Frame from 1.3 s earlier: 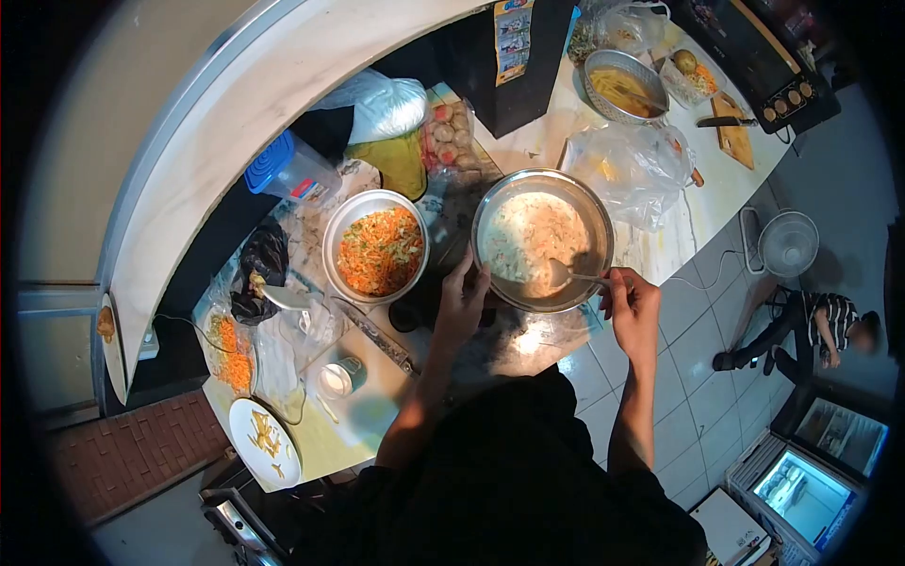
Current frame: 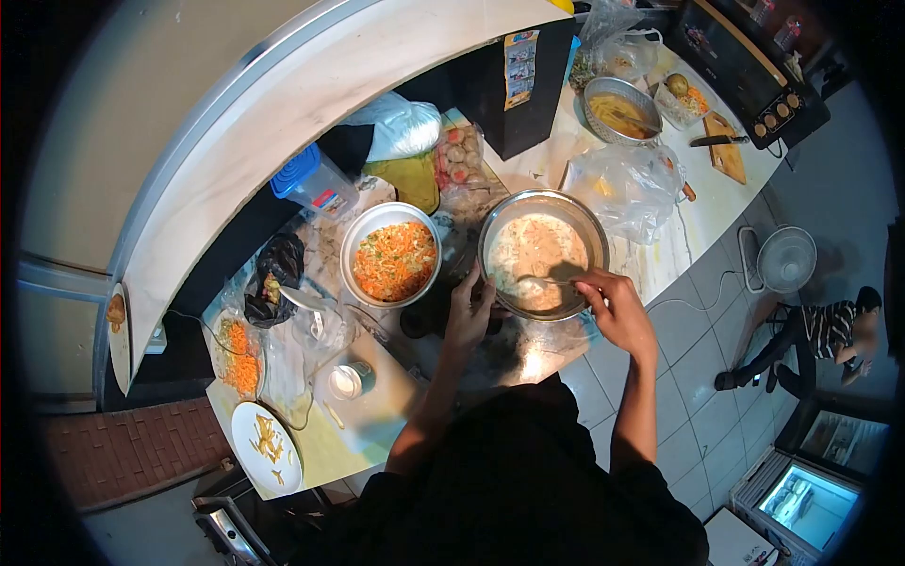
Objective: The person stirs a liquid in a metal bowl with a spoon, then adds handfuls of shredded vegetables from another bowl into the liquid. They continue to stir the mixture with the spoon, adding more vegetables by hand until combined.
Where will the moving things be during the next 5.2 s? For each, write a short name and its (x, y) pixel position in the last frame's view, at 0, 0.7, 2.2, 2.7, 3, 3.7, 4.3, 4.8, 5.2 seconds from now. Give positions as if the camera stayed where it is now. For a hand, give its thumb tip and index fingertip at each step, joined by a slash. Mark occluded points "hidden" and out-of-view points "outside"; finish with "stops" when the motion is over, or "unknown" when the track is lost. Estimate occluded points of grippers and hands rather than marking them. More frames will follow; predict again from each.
large metal spoon with black handle: (557, 283) (585, 279) (596, 262) stops
small thin metal utensil: hidden hidden hidden hidden hidden (435, 280) (410, 293) hidden hidden
left hand: (494, 275)/(487, 254) (493, 274)/(480, 247) (496, 275)/(480, 245) (495, 275)/(478, 247) (496, 274)/(476, 248) (439, 294)/(433, 270) (403, 302)/(385, 295) stops
right hand: (584, 278)/(580, 274) (607, 268)/(601, 279) (627, 273)/(626, 264) (618, 260)/(624, 272) (616, 250)/(623, 274) (529, 317)/(532, 314) (439, 273)/(423, 274) (390, 292)/(360, 280) (396, 276)/(374, 267)

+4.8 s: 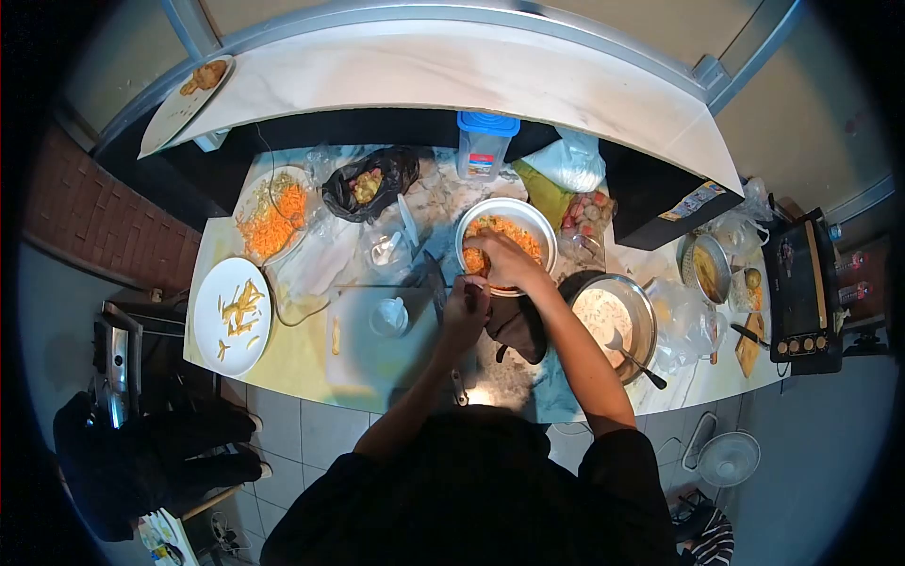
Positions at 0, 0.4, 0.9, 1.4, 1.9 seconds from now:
right hand: (481, 274)/(465, 245) (494, 265)/(484, 244) (493, 249)/(484, 226) (474, 269)/(467, 244) (469, 274)/(469, 252)

